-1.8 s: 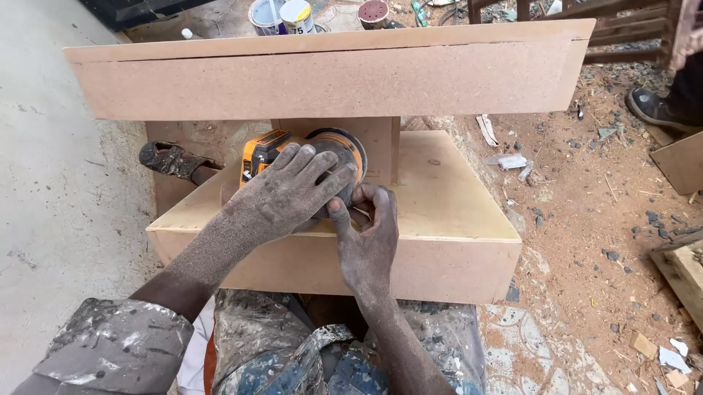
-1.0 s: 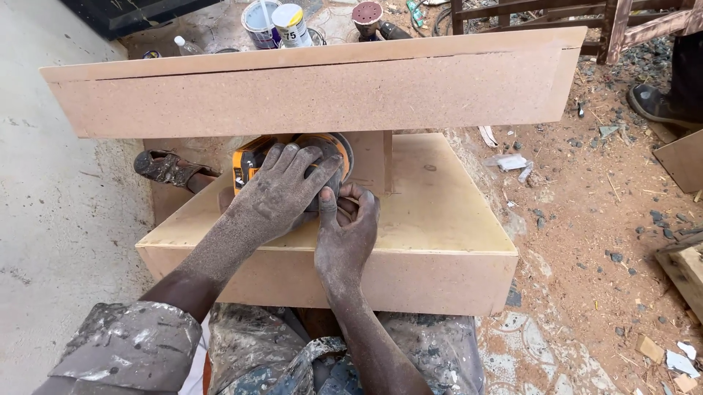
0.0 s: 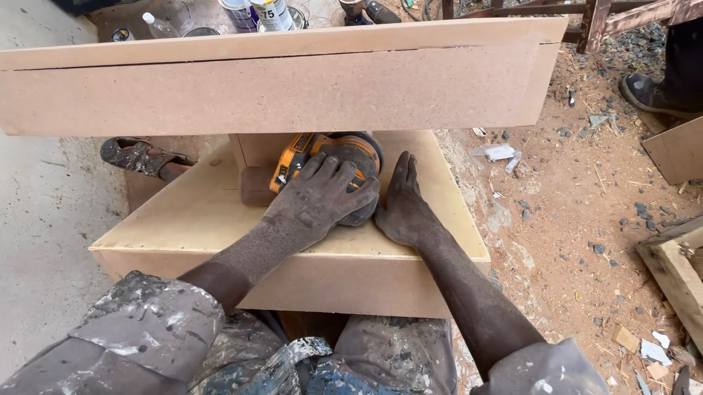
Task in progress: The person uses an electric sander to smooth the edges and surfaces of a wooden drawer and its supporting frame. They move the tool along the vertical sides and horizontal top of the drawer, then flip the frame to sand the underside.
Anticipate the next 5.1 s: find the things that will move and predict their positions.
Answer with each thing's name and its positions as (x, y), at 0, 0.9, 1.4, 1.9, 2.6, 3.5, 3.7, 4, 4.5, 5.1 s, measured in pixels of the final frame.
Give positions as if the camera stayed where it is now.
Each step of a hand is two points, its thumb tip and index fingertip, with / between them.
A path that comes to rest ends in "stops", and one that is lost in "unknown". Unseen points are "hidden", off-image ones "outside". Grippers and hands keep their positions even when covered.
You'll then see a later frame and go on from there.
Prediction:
orange and black electric sander: (327, 173) (292, 148) (312, 139) (339, 159) (312, 170) (318, 174) (317, 168) (316, 165) (347, 172) (391, 164)
left hand: (337, 205)/(367, 183) (332, 152)/(323, 109) (355, 134)/(338, 87) (356, 176)/(392, 136) (317, 196)/(352, 178) (325, 225)/(273, 209) (362, 164)/(283, 180) (347, 166)/(281, 162) (356, 195)/(325, 164) (391, 197)/(385, 165)
right hand: (379, 205)/(405, 153) (364, 201)/(383, 164) (366, 202)/(382, 176) (351, 205)/(391, 157) (346, 224)/(389, 189) (336, 210)/(361, 192) (350, 225)/(360, 208) (360, 226)/(400, 189) (364, 224)/(404, 189) (416, 155)/(419, 183)

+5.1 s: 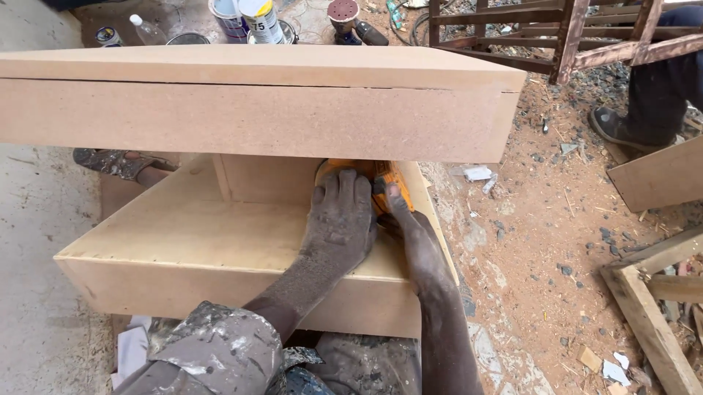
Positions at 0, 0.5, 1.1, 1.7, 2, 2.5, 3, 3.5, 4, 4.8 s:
orange and black electric sander: (368, 189) (360, 188) (358, 189) (279, 179) (317, 187) (340, 187) (363, 181) (370, 188) (352, 185) (360, 186)
two-tier wooden drawer frame: (280, 181) (228, 185) (228, 185) (270, 187) (271, 187) (288, 182) (299, 179) (310, 195) (292, 189) (291, 187)
left hand: (368, 220)/(362, 188) (366, 234)/(351, 186) (362, 241)/(345, 189) (305, 224)/(265, 172) (335, 234)/(299, 184) (341, 238)/(317, 188) (354, 232)/(339, 184) (370, 243)/(351, 194) (344, 245)/(339, 179) (341, 244)/(347, 182)
right hand: (391, 185)/(396, 208) (361, 192)/(383, 204) (345, 185)/(361, 216) (402, 209)/(410, 186) (380, 209)/(397, 190) (414, 210)/(408, 207) (423, 193)/(407, 185) (405, 176)/(400, 179) (390, 169)/(386, 173) (398, 173)/(384, 181)

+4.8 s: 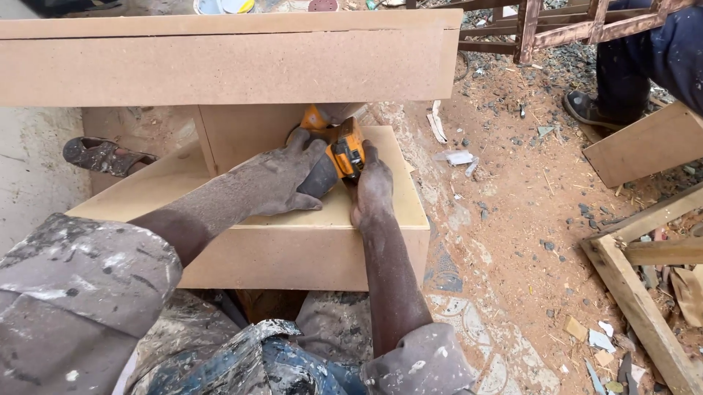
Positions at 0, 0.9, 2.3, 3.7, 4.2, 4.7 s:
orange and black electric sander: (332, 151) (332, 150) (317, 146) (305, 153) (304, 147) (226, 132)
left hand: (315, 204)/(319, 147) (314, 203)/(318, 146) (304, 199)/(305, 138) (280, 203)/(294, 144) (282, 195)/(294, 135) (245, 176)/(224, 145)
right hand: (367, 137)/(358, 151) (368, 139)/(361, 153) (349, 137)/(352, 151) (342, 154)/(340, 162) (346, 154)/(345, 151) (346, 160)/(354, 149)

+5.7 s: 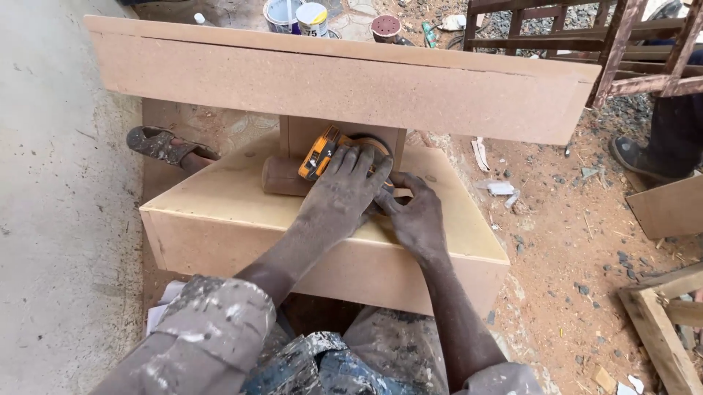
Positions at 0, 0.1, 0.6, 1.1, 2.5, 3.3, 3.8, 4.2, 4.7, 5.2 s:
orange and black electric sander: (343, 162) (341, 162) (337, 168) (333, 160) (341, 161) (354, 159) (347, 160) (372, 154) (369, 162) (310, 150)
left hand: (362, 208)/(385, 160) (357, 206)/(382, 167) (357, 203)/(375, 165) (370, 177)/(377, 141) (370, 174)/(387, 141) (379, 168)/(394, 141) (374, 175)/(385, 153) (417, 145)/(406, 102) (400, 167)/(431, 137) (358, 159)/(351, 118)
right hand: (378, 190)/(386, 178) (380, 198)/(387, 178) (442, 153)/(413, 167) (440, 152)/(404, 163) (437, 151)/(399, 163) (444, 156)/(413, 180) (443, 155)/(413, 180) (445, 156)/(412, 181) (450, 167)/(418, 185) (452, 167)/(418, 185)

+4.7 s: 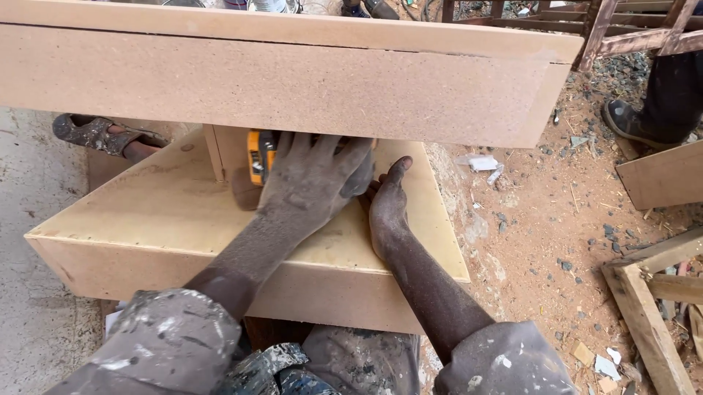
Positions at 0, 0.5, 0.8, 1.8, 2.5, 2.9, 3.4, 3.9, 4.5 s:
orange and black electric sander: (308, 161) (235, 150) (241, 156) (236, 167) (113, 135) (144, 148) (163, 167) (160, 168) (148, 154)
two-tier wooden drawer frame: (283, 165) (281, 166) (282, 167) (286, 170) (297, 161) (317, 162) (311, 164) (306, 159) (310, 153)
left hand: (349, 163)/(378, 128) (300, 155)/(281, 108) (301, 166)/(292, 118) (260, 206)/(281, 172) (187, 124)/(144, 81) (184, 179)/(178, 129) (201, 206)/(205, 181) (191, 196)/(197, 177) (193, 169)/(186, 132)
right hand: (410, 158)/(380, 178) (411, 159)/(379, 178) (410, 160)/(380, 177) (378, 153)/(380, 168) (268, 211)/(313, 163) (267, 202)/(320, 165) (259, 206)/(310, 168) (264, 201)/(308, 166) (266, 194)/(311, 172)

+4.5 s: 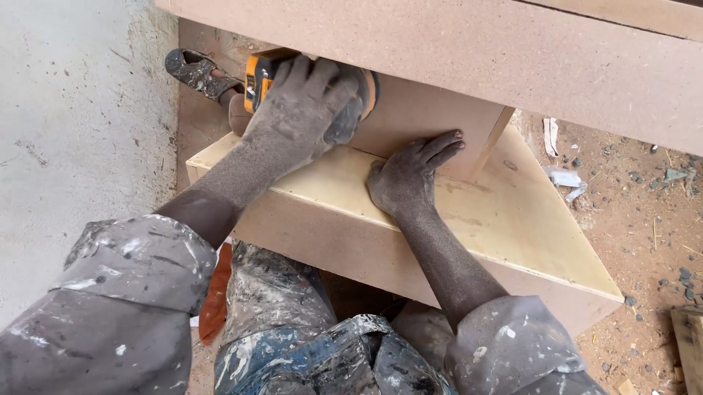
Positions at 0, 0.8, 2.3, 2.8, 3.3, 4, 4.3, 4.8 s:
orange and black electric sander: (308, 97) (336, 88) (339, 81) (469, 119) (558, 112) (591, 172) outside outside
two-tier wooden drawer frame: (423, 129) (427, 132) (430, 121) (424, 112) (412, 122) stops
left hand: (340, 120)/(347, 82) (384, 99)/(358, 36) (396, 48)/(320, 26) (497, 105)/(521, 82) (565, 117)/(636, 64) (596, 190)/(645, 163) (560, 213)/(633, 192) (599, 346)/(604, 261)
right hand: (380, 160)/(428, 147) (384, 160)/(435, 142) (431, 179)/(457, 152) (530, 159)/(550, 155) (625, 155)/(587, 123) (665, 188)/(641, 169) outside outside

